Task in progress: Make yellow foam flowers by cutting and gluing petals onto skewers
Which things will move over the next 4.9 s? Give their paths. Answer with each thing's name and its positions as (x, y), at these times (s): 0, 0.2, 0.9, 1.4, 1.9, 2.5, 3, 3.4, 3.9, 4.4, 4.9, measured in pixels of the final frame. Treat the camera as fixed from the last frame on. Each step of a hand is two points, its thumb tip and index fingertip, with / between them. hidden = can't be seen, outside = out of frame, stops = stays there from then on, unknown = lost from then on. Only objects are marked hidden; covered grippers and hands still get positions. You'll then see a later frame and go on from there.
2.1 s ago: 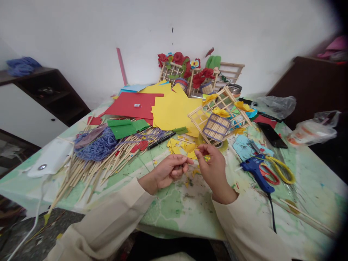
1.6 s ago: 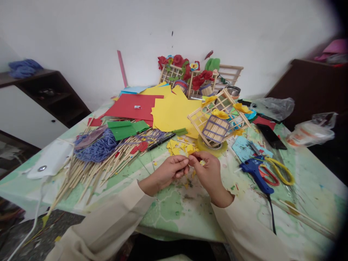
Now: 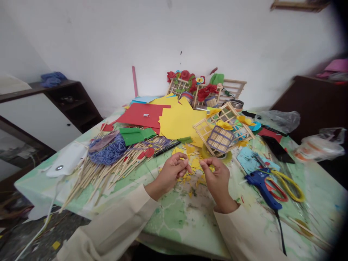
yellow foam flower on a thin stem: (189, 154) (190, 154) (190, 152) (187, 148) (152, 127) (171, 137) (177, 140) (191, 155) stops
yellow foam petal: hidden hidden hidden hidden (184, 175) (183, 172) (185, 163) (191, 163) (191, 164) (192, 165) (194, 159)
left hand: (189, 160)/(189, 160) (191, 162)/(190, 163) (188, 160)/(186, 158) (185, 158)/(185, 156) (159, 137)/(157, 137) (173, 147)/(172, 145) (177, 150)/(177, 149) (190, 162)/(188, 162) (192, 165)/(191, 165) stops
right hand: (202, 161)/(202, 166) (201, 164)/(202, 172) (204, 161)/(201, 163) (208, 162)/(209, 171) (237, 156)/(242, 174) (187, 171)/(183, 169) (189, 164)/(188, 164) (195, 161)/(197, 159) stops

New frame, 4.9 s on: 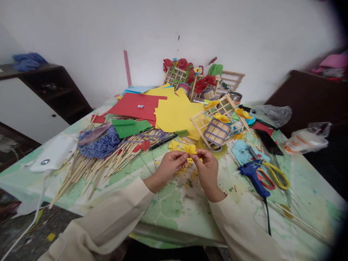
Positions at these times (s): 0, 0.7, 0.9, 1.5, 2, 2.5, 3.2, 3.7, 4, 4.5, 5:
yellow foam flower on a thin stem: (190, 149) (193, 153) (193, 153) (193, 154) (194, 154) (195, 154) (198, 156) (189, 149) (159, 126) (174, 135) (180, 140)
yellow foam petal: hidden hidden hidden hidden hidden hidden hidden hidden (181, 168) (177, 167) (185, 159)
left hand: (190, 155)/(191, 159) (194, 159)/(191, 167) (195, 160)/(191, 169) (195, 161)/(189, 169) (194, 160)/(188, 169) (195, 160)/(190, 169) (195, 161)/(192, 168) (187, 155)/(187, 156) (164, 134)/(166, 135) (174, 141)/(175, 141) (180, 147)/(182, 149)
right hand: (192, 154)/(194, 153) (193, 157)/(192, 157) (193, 157)/(192, 157) (193, 158)/(191, 156) (189, 159)/(190, 157) (191, 159)/(191, 156) (191, 158)/(191, 158) (190, 161)/(190, 154) (207, 149)/(206, 151) (179, 168)/(178, 164) (188, 158)/(185, 156)

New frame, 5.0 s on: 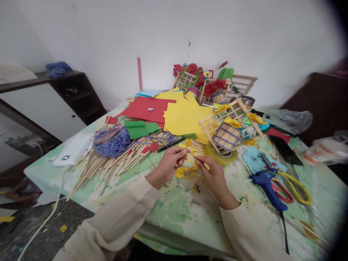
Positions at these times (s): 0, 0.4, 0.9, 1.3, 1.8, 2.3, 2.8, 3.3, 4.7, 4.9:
yellow foam flower on a thin stem: (189, 144) (197, 153) (197, 153) (192, 147) (194, 151) (196, 153) (198, 157) (198, 157) (204, 158) (203, 156)
yellow foam petal: (194, 162) (201, 162) (202, 162) (200, 162) (202, 160) (203, 162) (203, 162) (202, 163) hidden hidden
left hand: (189, 150)/(190, 152) (197, 160)/(195, 167) (198, 161)/(195, 162) (195, 156)/(192, 157) (198, 160)/(196, 162) (196, 158)/(193, 163) (201, 164)/(195, 165) (202, 164)/(198, 166) (203, 164)/(204, 162) (203, 164)/(203, 165)
right hand: (196, 162)/(193, 160) (201, 163)/(200, 158) (201, 162)/(201, 158) (202, 162)/(199, 165) (200, 162)/(200, 161) (205, 160)/(204, 159) (201, 162)/(199, 164) (202, 162)/(200, 163) (204, 162)/(204, 161) (203, 162)/(204, 160)

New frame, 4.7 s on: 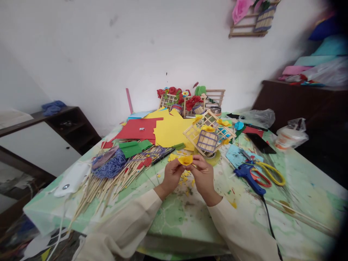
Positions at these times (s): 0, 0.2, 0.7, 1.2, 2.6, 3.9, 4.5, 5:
yellow foam flower on a thin stem: (186, 160) (186, 159) (176, 153) (184, 157) (186, 159) (176, 151) (180, 153) (177, 152)
left hand: (186, 166)/(188, 164) (186, 166)/(187, 167) (179, 157)/(179, 160) (185, 164)/(185, 166) (188, 166)/(186, 170) (177, 156)/(180, 158) (180, 159)/(179, 160) (178, 158)/(177, 158)
right hand: (186, 164)/(186, 163) (186, 164)/(186, 162) (181, 165)/(179, 169) (185, 163)/(186, 164) (188, 164)/(185, 163) (194, 161)/(194, 162) (198, 163)/(198, 165) (251, 184)/(259, 182)

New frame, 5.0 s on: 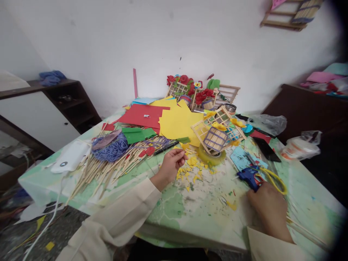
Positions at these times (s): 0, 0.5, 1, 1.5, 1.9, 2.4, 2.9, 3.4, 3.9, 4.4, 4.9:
yellow foam flower on a thin stem: (185, 146) (184, 146) (186, 146) (186, 149) (191, 155) (190, 153) (191, 153) stops
blue hot glue gun: (251, 178) (250, 176) (244, 166) (223, 170) (216, 173) (215, 175) (209, 176) stops
left hand: (186, 153)/(184, 153) (186, 153)/(184, 152) (186, 153)/(184, 152) (187, 155)/(185, 154) (194, 161)/(191, 160) stops
right hand: (254, 189)/(261, 188) (252, 186)/(258, 188) (239, 175)/(249, 176) (226, 176)/(215, 182) (221, 178)/(208, 181) (214, 181)/(205, 177) (207, 185)/(204, 185) (205, 185)/(204, 187) (206, 186)/(206, 189) (205, 185)/(206, 189) (204, 183)/(206, 187)

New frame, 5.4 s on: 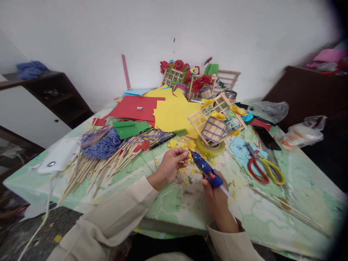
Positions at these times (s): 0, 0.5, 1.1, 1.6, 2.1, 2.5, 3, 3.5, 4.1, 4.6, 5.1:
yellow foam flower on a thin stem: (190, 146) (191, 146) (180, 136) (174, 131) (168, 128) (174, 131) (174, 133) (169, 132) (171, 132) (181, 143) (180, 142)
blue hot glue gun: (207, 170) (207, 170) (226, 167) (242, 163) (242, 167) stops
yellow foam petal: hidden hidden hidden hidden hidden hidden (176, 152) (172, 164) (172, 157) (180, 155) (180, 154)
left hand: (190, 153)/(188, 155) (189, 152)/(188, 156) (182, 145)/(181, 146) (174, 140)/(174, 140) (170, 136)/(169, 137) (174, 138)/(172, 139) (172, 140)/(170, 132) (170, 139)/(168, 141) (172, 141)/(169, 141) (181, 149)/(178, 151) (181, 149)/(177, 148)
right hand: (202, 178)/(203, 181) (203, 178)/(204, 180) (220, 174)/(219, 174) (236, 165)/(236, 169) (240, 178)/(249, 178) (196, 163)/(202, 171) (185, 155)/(179, 153) (177, 165)/(177, 167) (173, 158)/(173, 159) (182, 152)/(183, 153) (184, 155)/(179, 151)

